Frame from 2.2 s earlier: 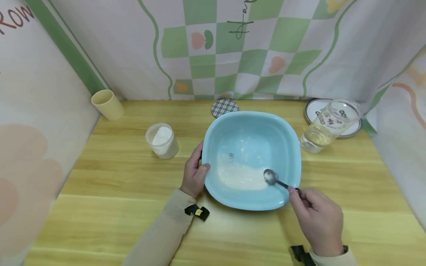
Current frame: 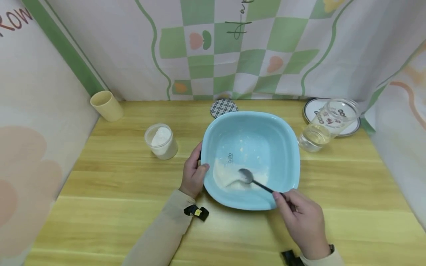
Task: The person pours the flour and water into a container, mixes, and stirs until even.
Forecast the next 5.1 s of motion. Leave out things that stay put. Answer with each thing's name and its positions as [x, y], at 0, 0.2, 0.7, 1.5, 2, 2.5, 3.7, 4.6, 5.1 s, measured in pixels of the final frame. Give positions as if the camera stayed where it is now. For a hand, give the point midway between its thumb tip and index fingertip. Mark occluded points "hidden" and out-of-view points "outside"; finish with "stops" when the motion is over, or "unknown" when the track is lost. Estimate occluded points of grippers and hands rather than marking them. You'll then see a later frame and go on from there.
light blue plastic basin: [250, 160] [250, 160] [250, 161] [250, 160] [249, 159] [249, 162] [242, 158] stops
dark metal spoon: [264, 187] [282, 183] [282, 182] [281, 185] [255, 187] [259, 179] [232, 165] [258, 149] [252, 138]
right hand: [286, 202] [301, 200] [304, 197] [301, 198] [277, 197] [275, 179] [250, 165] [260, 145] [256, 135]

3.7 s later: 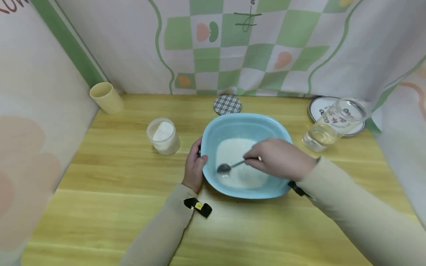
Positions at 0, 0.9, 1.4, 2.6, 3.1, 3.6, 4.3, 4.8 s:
dark metal spoon: [238, 163] [264, 148] [259, 136] [237, 149] [238, 159] [261, 144] [264, 159] [265, 157]
right hand: [256, 164] [267, 144] [263, 133] [245, 142] [250, 161] [274, 144] [266, 152] [269, 151]

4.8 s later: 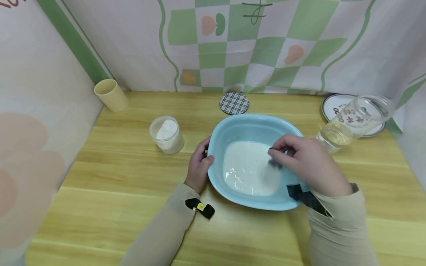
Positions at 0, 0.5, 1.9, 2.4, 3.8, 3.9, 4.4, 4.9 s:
dark metal spoon: [274, 160] [265, 160] [268, 173] [266, 164] [278, 152] [277, 154] [260, 164] [247, 173]
right hand: [278, 153] [278, 154] [286, 160] [284, 158] [289, 148] [286, 151] [273, 158] [260, 171]

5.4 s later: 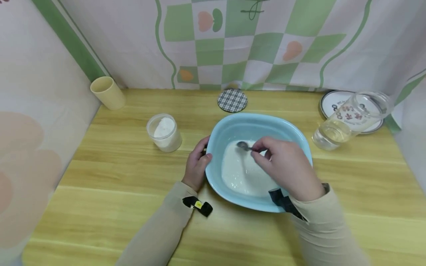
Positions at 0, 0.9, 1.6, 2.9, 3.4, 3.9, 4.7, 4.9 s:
light blue plastic basin: [258, 163] [258, 163] [258, 164] [264, 162] [267, 164] [265, 163] stops
dark metal spoon: [252, 149] [258, 177] [265, 174] [285, 184] [272, 150] [282, 150] [282, 189] [296, 179]
left hand: [221, 145] [222, 145] [222, 147] [228, 151] stops
right hand: [261, 153] [270, 162] [278, 163] [300, 186] [285, 158] [294, 157] [310, 205] [318, 201]

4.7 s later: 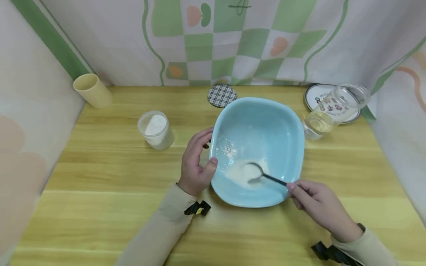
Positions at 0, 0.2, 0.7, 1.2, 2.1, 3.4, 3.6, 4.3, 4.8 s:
dark metal spoon: [274, 179] [285, 169] [269, 184] [283, 178] [286, 175] [279, 175] [285, 178] [280, 162] [278, 172]
right hand: [299, 192] [306, 188] [294, 199] [302, 193] [302, 191] [298, 189] [304, 193] [297, 176] [290, 181]

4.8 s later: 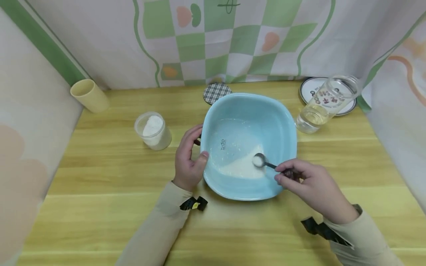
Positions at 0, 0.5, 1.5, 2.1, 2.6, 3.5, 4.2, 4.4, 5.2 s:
dark metal spoon: [273, 166] [280, 167] [273, 161] [269, 168] [262, 157] [261, 168] [245, 154] [260, 143] [271, 162]
right hand: [285, 174] [291, 173] [290, 164] [285, 166] [277, 159] [269, 168] [260, 155] [273, 147] [280, 160]

